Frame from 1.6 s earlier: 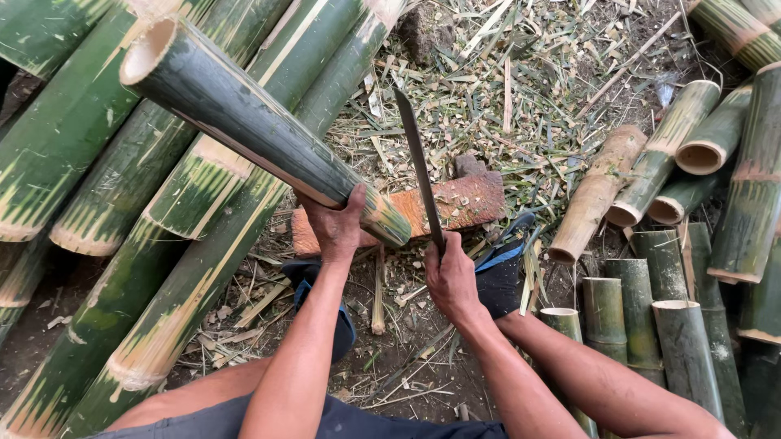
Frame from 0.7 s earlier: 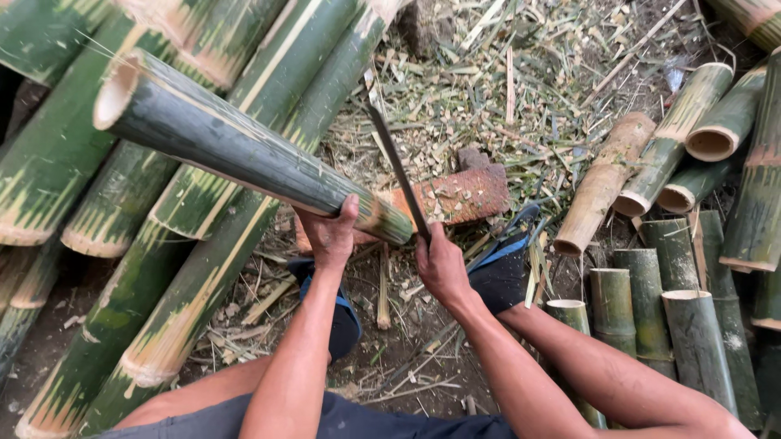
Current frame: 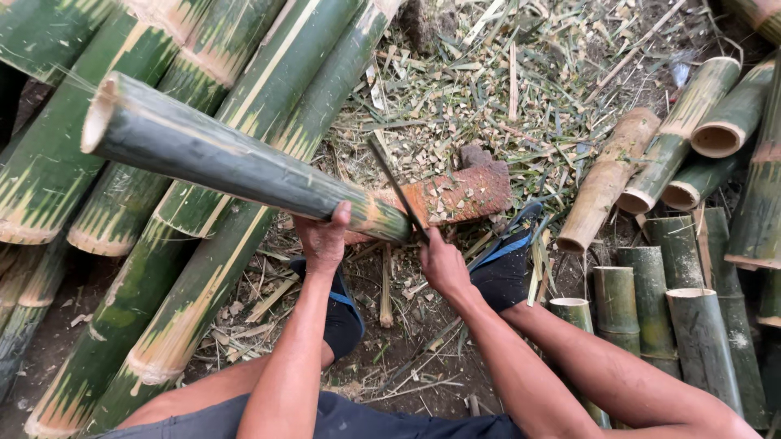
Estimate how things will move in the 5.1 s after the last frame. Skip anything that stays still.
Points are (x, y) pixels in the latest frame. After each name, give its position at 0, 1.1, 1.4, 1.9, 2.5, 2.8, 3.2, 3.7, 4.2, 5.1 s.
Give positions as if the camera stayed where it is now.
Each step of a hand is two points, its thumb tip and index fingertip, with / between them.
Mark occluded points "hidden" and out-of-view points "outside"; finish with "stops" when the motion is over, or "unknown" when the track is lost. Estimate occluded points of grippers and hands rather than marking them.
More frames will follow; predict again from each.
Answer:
short green bamboo tube: (248, 169) (245, 171) (247, 174) (248, 180) (257, 182) (250, 184) (267, 189) (247, 189) (255, 190) (243, 200)
dark-bladed machete: (402, 195) (417, 173) (407, 201) (408, 200) (401, 193) (405, 179) (424, 235) (420, 162) (416, 163) (413, 182)
left hand: (349, 209)/(322, 186) (347, 204)/(295, 184) (352, 207)/(295, 188) (349, 207)/(294, 191) (355, 214)/(327, 198) (351, 213)/(323, 198) (352, 218)/(314, 190) (351, 210)/(301, 196) (362, 212)/(319, 200) (342, 226)/(324, 204)
right hand: (424, 241)/(428, 241) (433, 245)/(441, 243) (422, 245)/(427, 240) (421, 244)/(427, 236) (419, 239)/(426, 231) (422, 240)/(428, 233) (427, 266)/(436, 264) (431, 237)/(440, 234) (426, 237)/(432, 237) (429, 239)/(437, 234)

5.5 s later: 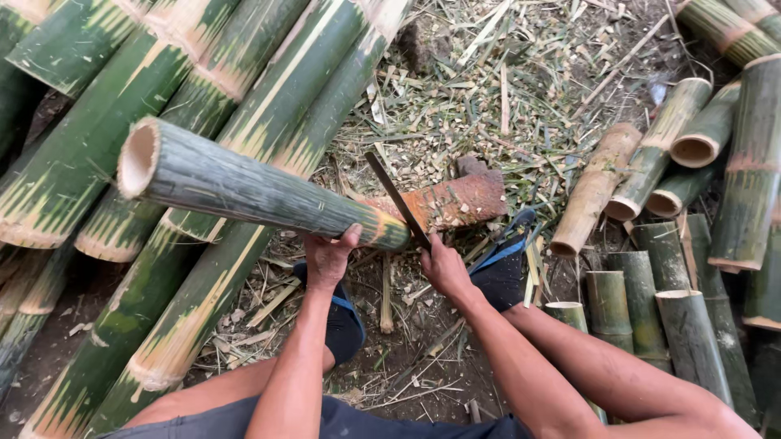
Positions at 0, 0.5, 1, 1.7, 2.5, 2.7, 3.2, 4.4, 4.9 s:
short green bamboo tube: (265, 195) (260, 189) (270, 176) (262, 197) (270, 196) (273, 193) (268, 201) (271, 186) (267, 181)
dark-bladed machete: (402, 207) (400, 205) (427, 216) (422, 176) (407, 201) (410, 180) (419, 178) (415, 210) (425, 178)
left hand: (356, 232)/(340, 206) (357, 229)/(335, 205) (356, 215)/(321, 187) (357, 212)/(303, 203) (363, 221)/(322, 202) (367, 220)/(327, 199) (360, 219)/(320, 204) (359, 225)/(326, 199) (362, 214)/(319, 196)
right hand: (423, 252)/(430, 245) (423, 252)/(429, 250) (432, 261)/(441, 257) (434, 242)/(441, 239) (425, 246)/(432, 239) (430, 243)/(436, 241) (431, 239)/(438, 238) stops

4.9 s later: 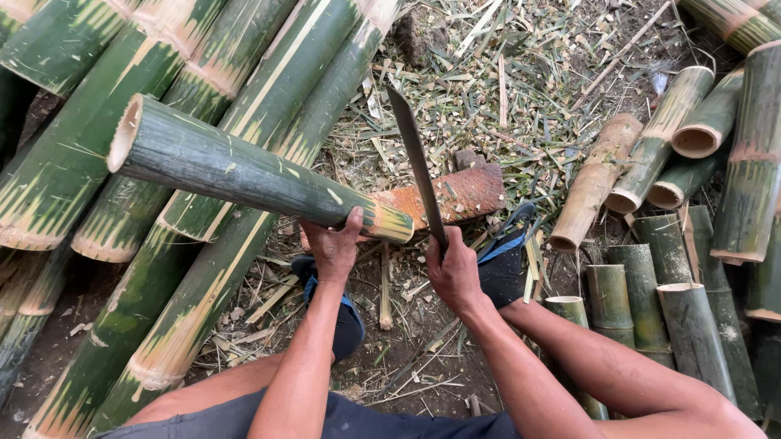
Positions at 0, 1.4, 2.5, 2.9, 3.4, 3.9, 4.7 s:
dark-bladed machete: (422, 173) (411, 209) (404, 191) (413, 197) (406, 188) (406, 199) (406, 195)

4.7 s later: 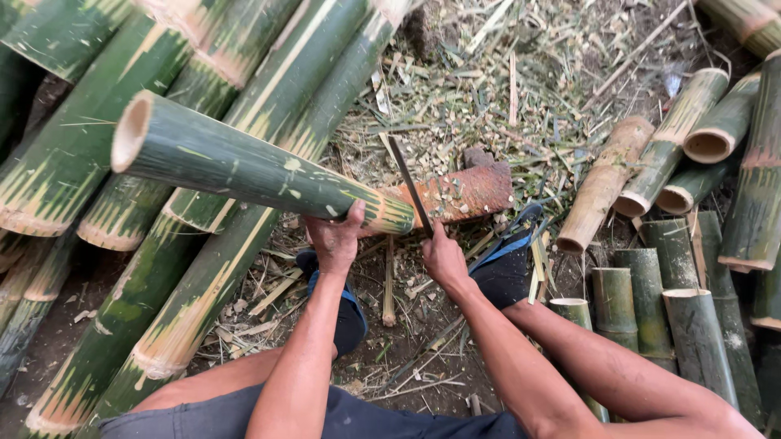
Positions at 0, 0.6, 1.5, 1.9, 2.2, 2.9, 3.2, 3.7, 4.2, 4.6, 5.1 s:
short green bamboo tube: (264, 174) (261, 182) (264, 177) (267, 175) (265, 178) (266, 185) (265, 181) (268, 188) (287, 185) (274, 193) (276, 194)
dark-bladed machete: (412, 191) (416, 186) (415, 197) (427, 172) (415, 196) (421, 174) (410, 191) (413, 194) (420, 202) (430, 211) (427, 197)
left hand: (360, 204)/(326, 187) (355, 214)/(338, 195) (355, 214)/(328, 189) (353, 204)/(291, 186) (353, 202)/(285, 188) (352, 210)/(311, 191) (356, 212)/(318, 190) (355, 214)/(331, 194) (371, 213)/(331, 187) (358, 212)/(308, 193) (364, 211)/(319, 195)
right hand: (427, 237)/(434, 231) (431, 234)/(435, 230) (426, 243)/(433, 238) (439, 238)/(444, 236) (429, 237)/(434, 231) (436, 232)/(441, 234) (433, 236)/(439, 233) (426, 239)/(434, 234) (430, 244)/(438, 240) (440, 255)/(449, 250) (438, 240)/(443, 234)

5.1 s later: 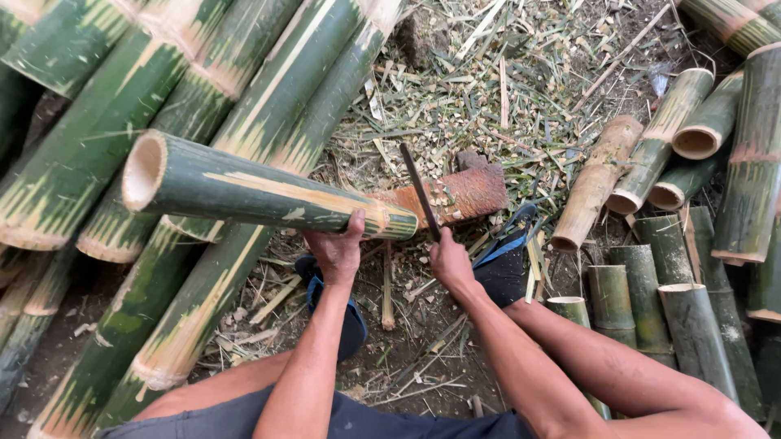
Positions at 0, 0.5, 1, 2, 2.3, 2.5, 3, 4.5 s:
dark-bladed machete: (422, 199) (419, 198) (417, 198) (416, 179) (422, 198) (416, 175) (423, 212) (414, 185)
left hand: (359, 213)/(314, 198) (356, 215)/(313, 201) (357, 220)/(333, 201) (359, 219)/(331, 205) (357, 222)/(344, 205) (355, 221)/(338, 208) (352, 216)/(313, 204) (358, 219)/(334, 207)

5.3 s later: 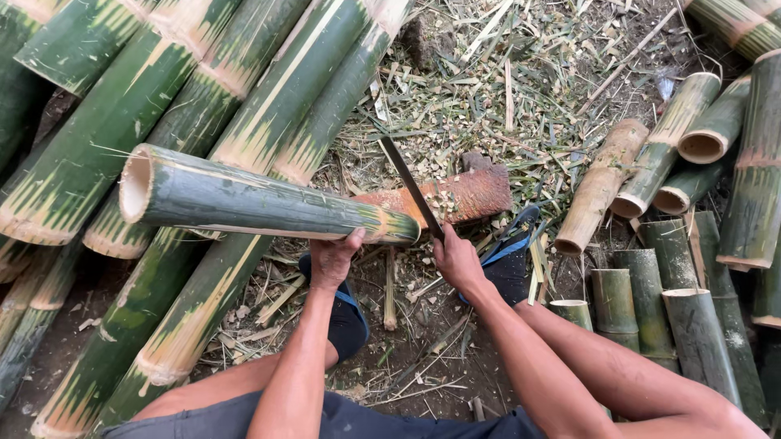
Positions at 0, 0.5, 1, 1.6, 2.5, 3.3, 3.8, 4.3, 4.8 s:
short green bamboo tube: (271, 205) (278, 193) (401, 245) (376, 203) (315, 168) (292, 158) (289, 151) (287, 160) (291, 161)
dark-bladed machete: (415, 194) (417, 204) (387, 177) (429, 230) (441, 247) (433, 205) (421, 184) (432, 191) (423, 187)
left hand: (362, 230)/(348, 210) (351, 219)/(340, 202) (347, 216)/(394, 220) (409, 242)/(351, 201) (372, 205)/(351, 168) (370, 190)/(318, 167) (371, 186)/(332, 165) (369, 191)/(340, 170) (373, 201)/(344, 174)
right hand: (437, 237)/(444, 236) (434, 248)/(442, 241) (417, 267)/(424, 252) (426, 267)/(443, 233) (447, 286)/(453, 273) (444, 251)/(455, 249) (437, 229)/(443, 224) (442, 231)/(448, 218) (438, 231)/(444, 225)

